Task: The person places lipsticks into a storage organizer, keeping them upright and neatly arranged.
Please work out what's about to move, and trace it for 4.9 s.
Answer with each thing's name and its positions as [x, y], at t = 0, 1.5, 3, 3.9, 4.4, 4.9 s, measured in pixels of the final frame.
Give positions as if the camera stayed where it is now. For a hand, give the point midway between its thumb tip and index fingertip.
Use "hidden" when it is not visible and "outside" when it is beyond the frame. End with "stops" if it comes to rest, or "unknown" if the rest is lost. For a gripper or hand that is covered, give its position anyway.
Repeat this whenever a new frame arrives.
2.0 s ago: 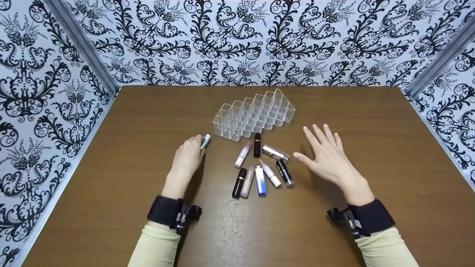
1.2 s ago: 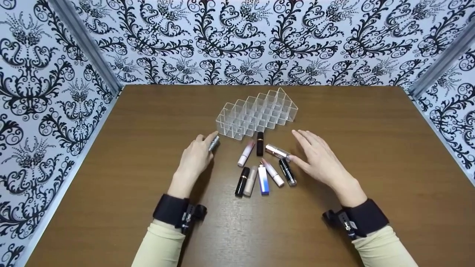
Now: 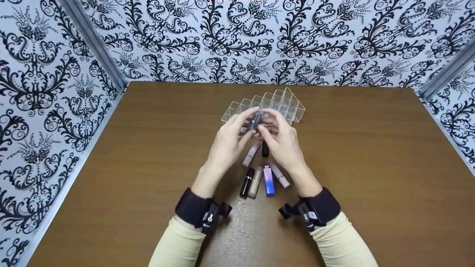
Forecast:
silver-blue lipstick: [256, 120] [247, 116] [247, 119] [247, 124] [246, 126] [244, 128]
left hand: [257, 121] [248, 111] [247, 120] [245, 126] stops
right hand: [262, 121] [252, 114] [250, 127] [248, 132] [249, 134] [254, 134]

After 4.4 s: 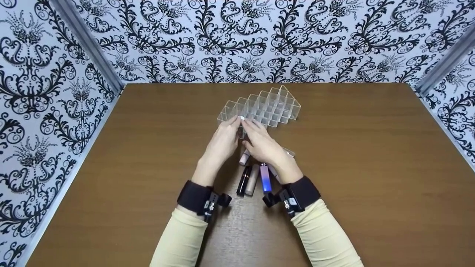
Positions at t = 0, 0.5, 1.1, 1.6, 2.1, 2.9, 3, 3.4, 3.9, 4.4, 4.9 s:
pale pink gradient lipstick: [244, 158] [244, 158] [244, 158] [247, 154] [246, 154] [241, 141] [241, 138] [240, 123] [236, 115] [230, 113] [231, 113]
left hand: [239, 127] [241, 124] [246, 143] [244, 154] [243, 157] [242, 141] [242, 136] [244, 120] [240, 112] [234, 110] [231, 112]
right hand: [245, 133] [250, 132] [251, 149] [252, 152] [252, 155] [248, 145] [248, 143] [247, 131] [245, 124] [238, 122] [237, 124]

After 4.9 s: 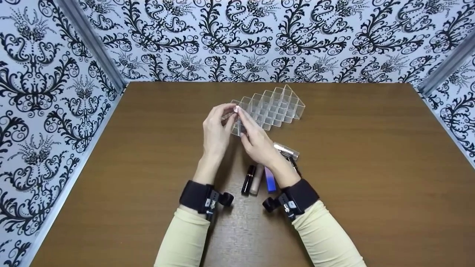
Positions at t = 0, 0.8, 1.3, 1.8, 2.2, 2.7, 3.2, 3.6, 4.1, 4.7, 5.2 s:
black lipstick with gold band: [267, 138] [267, 138] [267, 138] [267, 138] [267, 138] [265, 144] [262, 142] [264, 132] [258, 123] [251, 122] [232, 115]
left hand: [237, 111] [237, 119] [238, 121] [240, 117] [259, 129] [262, 147] [263, 146] [263, 134] [257, 119] [254, 114] [234, 110]
right hand: [242, 123] [241, 128] [240, 129] [257, 122] [273, 132] [268, 143] [266, 140] [268, 133] [262, 127] [259, 124] [241, 122]

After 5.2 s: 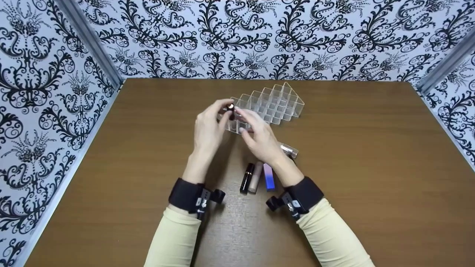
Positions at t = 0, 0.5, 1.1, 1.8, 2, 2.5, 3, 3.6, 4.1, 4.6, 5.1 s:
left hand: [233, 107] [226, 104] [223, 104] [225, 109] [225, 110] [225, 112] [227, 116] [224, 113] [238, 143] [245, 170] [247, 177]
right hand: [240, 120] [232, 116] [231, 116] [231, 118] [231, 118] [231, 120] [231, 122] [235, 121] [248, 150] [253, 163] [252, 167]

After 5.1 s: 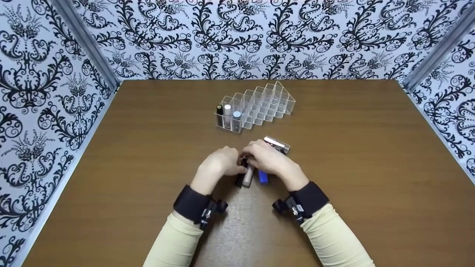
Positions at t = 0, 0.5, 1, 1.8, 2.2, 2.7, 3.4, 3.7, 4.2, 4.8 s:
glossy black lipstick with gold ring: [240, 173] [239, 170] [234, 155] [244, 135] [250, 121] [245, 113] [248, 105] [249, 107] [249, 109] [250, 114]
left hand: [241, 171] [241, 169] [236, 155] [247, 135] [251, 122] [247, 111] [245, 108] [246, 111] [247, 115] [248, 118]
right hand: [246, 162] [244, 161] [242, 148] [251, 129] [255, 120] [254, 116] [257, 110] [257, 112] [256, 114] [255, 118]

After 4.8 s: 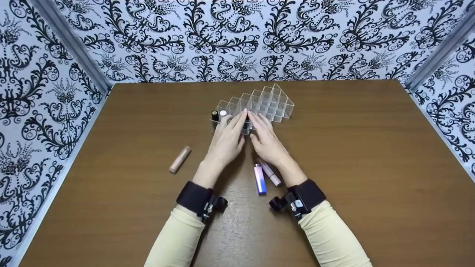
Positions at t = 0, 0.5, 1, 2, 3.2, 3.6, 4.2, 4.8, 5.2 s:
beige lipstick: [180, 159] [180, 159] [180, 159] hidden [220, 113] [229, 104] [235, 98] [238, 100] [237, 104]
left hand: [245, 124] [246, 128] [206, 114] [169, 140] [230, 110] [233, 99] [239, 99] [239, 105] [238, 109]
right hand: [252, 125] [251, 128] [250, 129] [249, 125] [233, 120] [238, 115] [245, 111] [249, 112] [249, 114]

